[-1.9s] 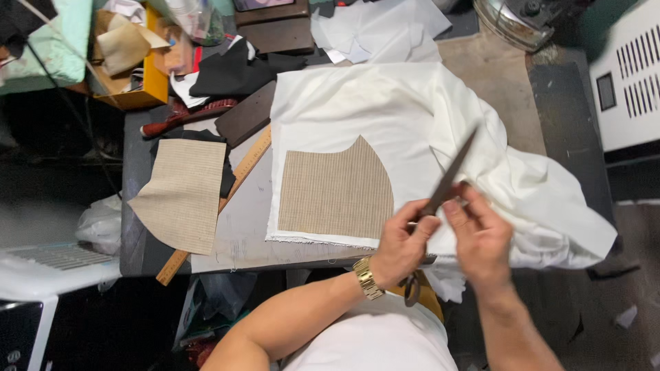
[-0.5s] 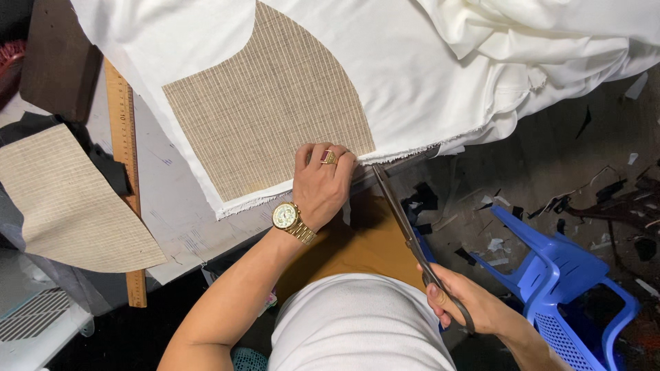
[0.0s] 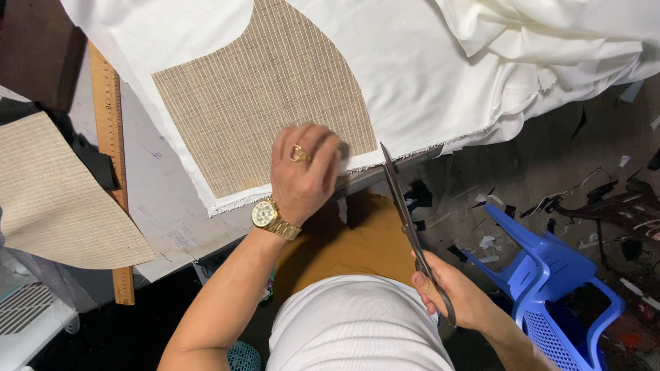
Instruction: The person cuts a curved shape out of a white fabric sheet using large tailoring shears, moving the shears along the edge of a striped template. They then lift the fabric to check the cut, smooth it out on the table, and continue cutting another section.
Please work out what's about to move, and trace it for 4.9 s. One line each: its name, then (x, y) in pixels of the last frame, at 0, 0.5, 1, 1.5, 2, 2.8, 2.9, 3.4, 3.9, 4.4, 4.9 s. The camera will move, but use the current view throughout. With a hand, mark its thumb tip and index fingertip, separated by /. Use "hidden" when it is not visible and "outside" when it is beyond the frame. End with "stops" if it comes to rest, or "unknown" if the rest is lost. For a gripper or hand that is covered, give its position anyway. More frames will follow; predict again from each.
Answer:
large tailoring shears: (410, 231) (401, 224) (413, 248) (409, 231) (401, 223) (398, 218) (397, 218) (402, 222) (402, 218) stops
left hand: (347, 149)/(336, 137) (320, 133)/(317, 115) (362, 149)/(363, 152) (360, 152)/(368, 155) (358, 158)/(371, 156) (357, 156)/(370, 156) stops
right hand: (412, 274)/(403, 257) (398, 268)/(394, 252) (417, 291)/(407, 276) (412, 273)/(399, 259) (397, 266)/(394, 252) (394, 262)/(392, 249) (392, 262)/(392, 249) (400, 269)/(394, 251) (399, 265)/(395, 244) (404, 265)/(397, 246) (401, 262)/(395, 251)

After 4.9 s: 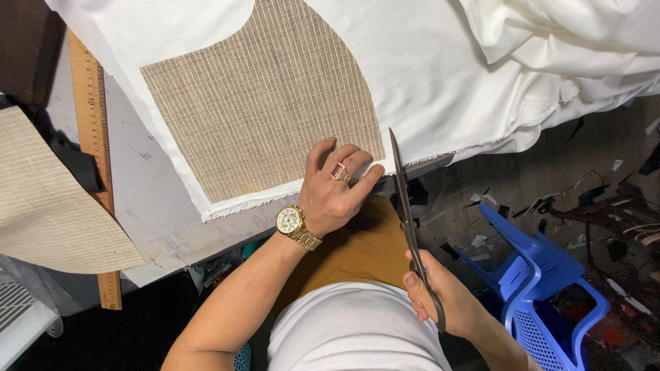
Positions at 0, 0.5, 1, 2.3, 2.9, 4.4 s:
large tailoring shears: (408, 227) (409, 219) (412, 210) (448, 176) (451, 130) (416, 218)
white fabric sheet: (428, 70) (428, 70) (428, 70) (437, 32) (448, 54) (436, 45)
left hand: (360, 168)/(377, 168) (362, 166)/(377, 167) (365, 167)/(377, 166) (353, 162)/(355, 156) (349, 160)/(352, 149) (353, 176)/(354, 172)
right hand: (405, 275)/(397, 261) (404, 269)/(398, 255) (404, 254)/(403, 253) (424, 223)/(437, 206) (432, 155)/(456, 149) (445, 280)/(417, 258)

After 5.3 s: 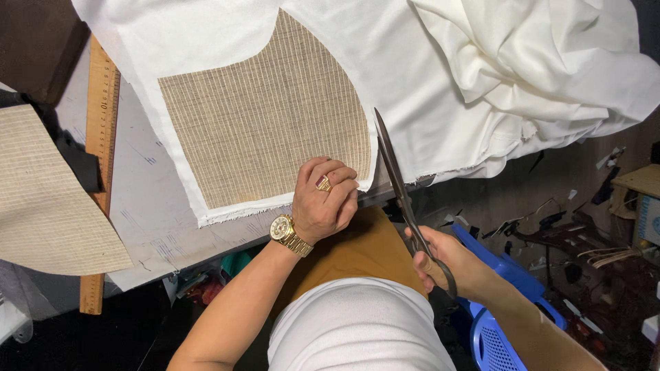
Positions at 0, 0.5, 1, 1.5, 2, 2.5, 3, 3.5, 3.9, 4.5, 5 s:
large tailoring shears: (405, 206) (403, 178) (412, 174) (401, 142) (402, 124) (402, 107) (376, 79) (371, 70) (382, 67) outside outside
white fabric sheet: (425, 85) (423, 85) (424, 81) (425, 74) (427, 65) (424, 55) (410, 41) (409, 37) outside stops
left hand: (353, 187)/(355, 185) (356, 187)/(356, 186) (352, 187)/(352, 185) (350, 186)/(350, 185) (349, 186)/(349, 186) (348, 185)/(347, 185) (345, 184)/(344, 182) (344, 184)/(343, 184) (347, 187)/(346, 171) (309, 164)/(317, 168) (308, 159)/(314, 161)
right hand: (413, 253)/(400, 240) (403, 225)/(400, 211) (420, 221)/(413, 215) (410, 191)/(408, 187) (416, 171)/(415, 167) (420, 156)/(428, 163) (394, 133)/(405, 133) (390, 123)/(406, 130) (407, 109)/(427, 121) outside outside

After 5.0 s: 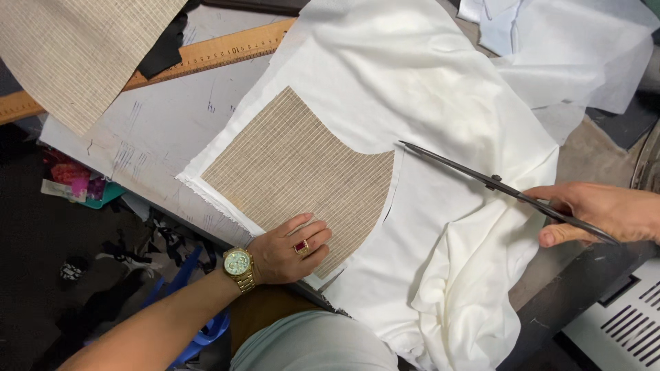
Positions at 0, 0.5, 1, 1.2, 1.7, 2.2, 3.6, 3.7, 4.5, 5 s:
large tailoring shears: (496, 183) (482, 154) (448, 168) (433, 176) (399, 172) (378, 163) (389, 337) (390, 346) (378, 340) (357, 324)
left hand: (321, 246)/(321, 247) (319, 252)/(323, 248) (318, 250)/(319, 249) (317, 250)/(318, 247) (323, 252)/(324, 245) (323, 252)/(324, 245) (348, 317)/(351, 301) (344, 320)/(351, 311) (311, 284)/(316, 293) (311, 282)/(315, 292)
right hand: (532, 240)/(513, 207) (530, 209)/(522, 178) (478, 224)/(472, 180) (454, 231)/(457, 203) (406, 232)/(419, 212) (382, 223)/(397, 206) outside/(401, 370) outside outside outside/(370, 356)

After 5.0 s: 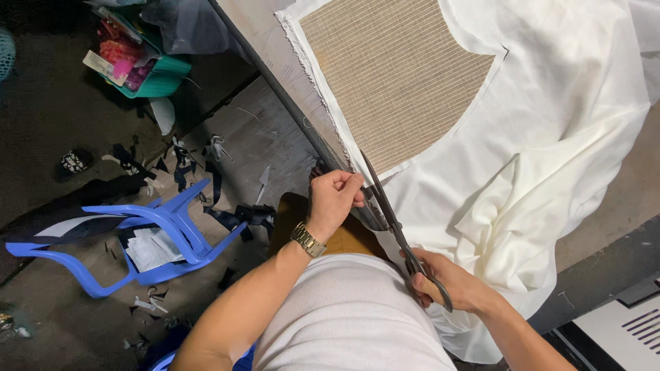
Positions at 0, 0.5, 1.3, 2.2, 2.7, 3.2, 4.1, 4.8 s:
large tailoring shears: (397, 229) (398, 217) (373, 169) (359, 133) (348, 101) (333, 77) (478, 110) (588, 238)
frayed white fabric strip: (328, 108) (327, 106) (330, 104) (320, 81) (320, 79) (317, 77) (325, 73) (167, 139)
left hand: (362, 176)/(361, 189) (362, 175)/(361, 188) (360, 174)/(361, 184) (322, 91)/(326, 103) (322, 91)/(326, 103) (320, 92)/(323, 103) (309, 78)/(319, 65) (222, 73)/(214, 80)
right hand: (408, 276)/(397, 270) (415, 263)/(406, 262) (377, 209)/(389, 222) (371, 160)/(376, 186) (363, 124)/(371, 155) (348, 96)/(356, 133) (439, 152)/(451, 145) (538, 244)/(532, 271)

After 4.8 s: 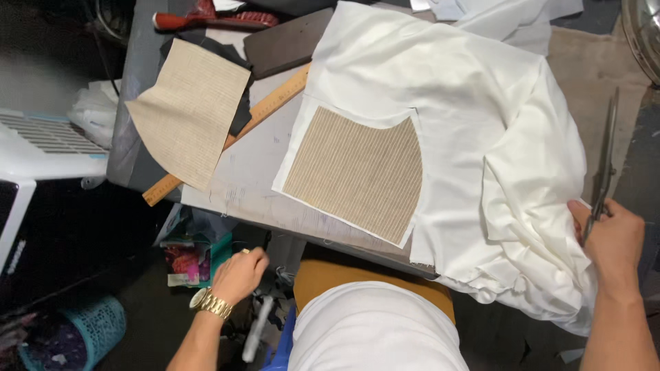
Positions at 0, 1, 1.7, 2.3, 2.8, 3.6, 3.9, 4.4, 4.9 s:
large tailoring shears: (605, 173) (592, 163) (591, 165) (598, 167) (591, 178) stops
white fabric sheet: (469, 139) (469, 139) (469, 139) (469, 139) (469, 139) (469, 139) (469, 139) (482, 164) (473, 178)
striped template with white backing piece: (359, 173) (359, 173) (359, 173) (359, 173) (362, 175) (309, 145) outside outside outside
left hand: (262, 259)/(260, 266) outside outside (296, 149)/(296, 137) (313, 163)/(285, 133) (282, 143)/(280, 147) (187, 29)/outside (326, 113)/(327, 102) (311, 149)/(310, 155)
right hand: (572, 205)/(588, 230) (549, 217)/(552, 210) (549, 218)/(552, 209) (559, 216)/(564, 210) (432, 217)/(436, 210) (433, 221)/(440, 219) (447, 238)/(452, 233) (420, 230)/(445, 228) (506, 273)/(513, 272)

